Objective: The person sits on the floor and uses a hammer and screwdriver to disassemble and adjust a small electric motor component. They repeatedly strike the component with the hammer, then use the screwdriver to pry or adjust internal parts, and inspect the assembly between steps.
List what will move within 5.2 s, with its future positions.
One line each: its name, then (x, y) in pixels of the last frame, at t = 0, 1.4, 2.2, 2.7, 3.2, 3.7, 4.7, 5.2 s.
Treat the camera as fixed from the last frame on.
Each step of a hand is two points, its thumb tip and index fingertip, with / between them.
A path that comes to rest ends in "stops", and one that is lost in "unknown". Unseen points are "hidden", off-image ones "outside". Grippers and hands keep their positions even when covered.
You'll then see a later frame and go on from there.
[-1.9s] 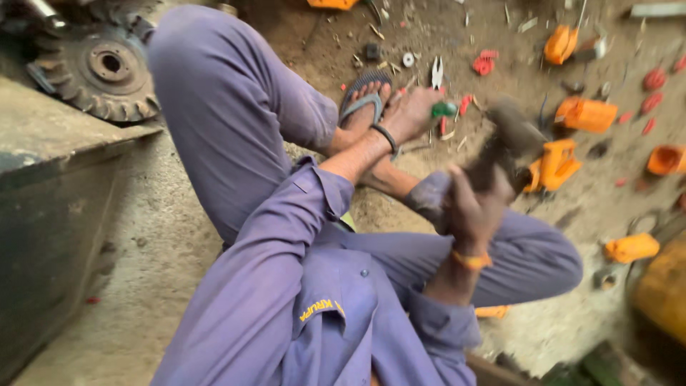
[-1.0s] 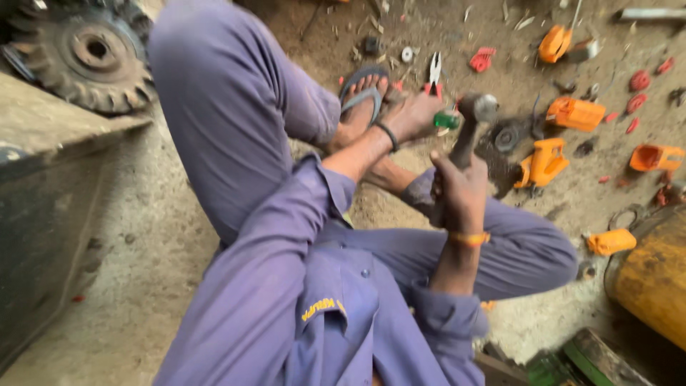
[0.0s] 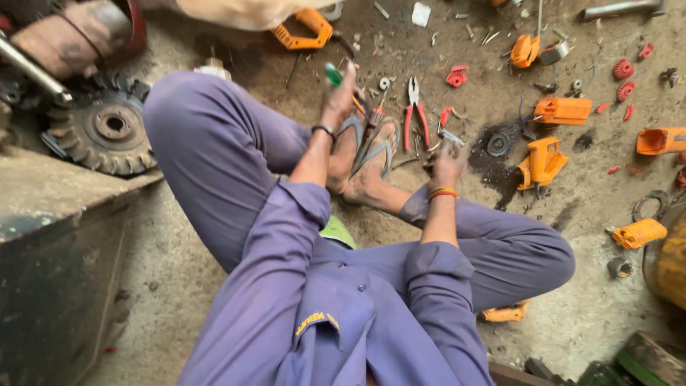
metal hammer: (445, 150) (423, 139) stops
yellow screwdriver with green handle: (349, 93) (508, 210) (492, 213) (480, 219) (445, 207) (458, 214) (464, 235) (396, 207)
motor armature with red fan: (374, 120) (537, 161) (546, 176) (543, 178) (542, 184) (542, 178) (533, 178) (536, 189)
left hand: (351, 61)/(355, 85) (427, 251)/(448, 222) (454, 241)/(405, 241) (441, 248)/(398, 257) (399, 224)/(351, 223) (412, 242)/(369, 237) (416, 283)/(392, 248) (339, 247)/(303, 220)
right hand: (434, 151)/(452, 136) (555, 135)/(533, 145) (559, 161)/(539, 167) (562, 164)/(542, 167) (552, 171)/(530, 179) (574, 160)/(543, 167) (574, 192)/(532, 166) (578, 172)/(519, 187)

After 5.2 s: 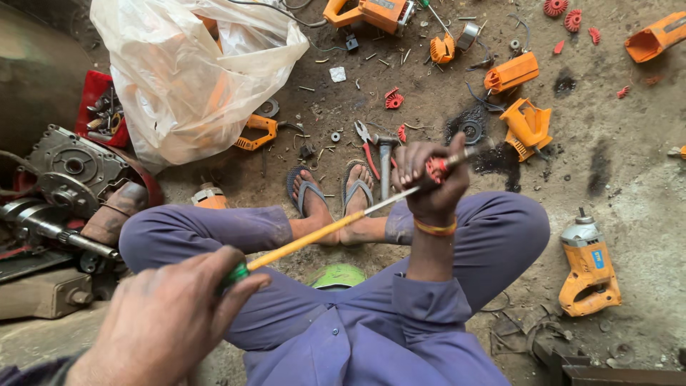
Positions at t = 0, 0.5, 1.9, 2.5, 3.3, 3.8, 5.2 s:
yellow screwdriver with green handle: (308, 239) hidden (346, 270) (342, 256) (303, 244) (293, 224) (324, 207)
motor armature with red fan: (439, 168) (451, 158) (481, 185) (455, 173) (434, 174) (427, 173) (414, 140)
left hand: (256, 290)/(225, 280) (344, 317)/(325, 300) (287, 317)/(264, 289) (304, 304)/(278, 268) (239, 298)/(231, 268) (237, 261)/(234, 237) (325, 204)/(314, 198)
right hand: (467, 136)/(422, 174) (472, 142)/(445, 150) (530, 172)/(473, 169) (481, 150)/(443, 165) (441, 143)/(419, 177) (432, 143)/(412, 174) (430, 126)/(419, 131)

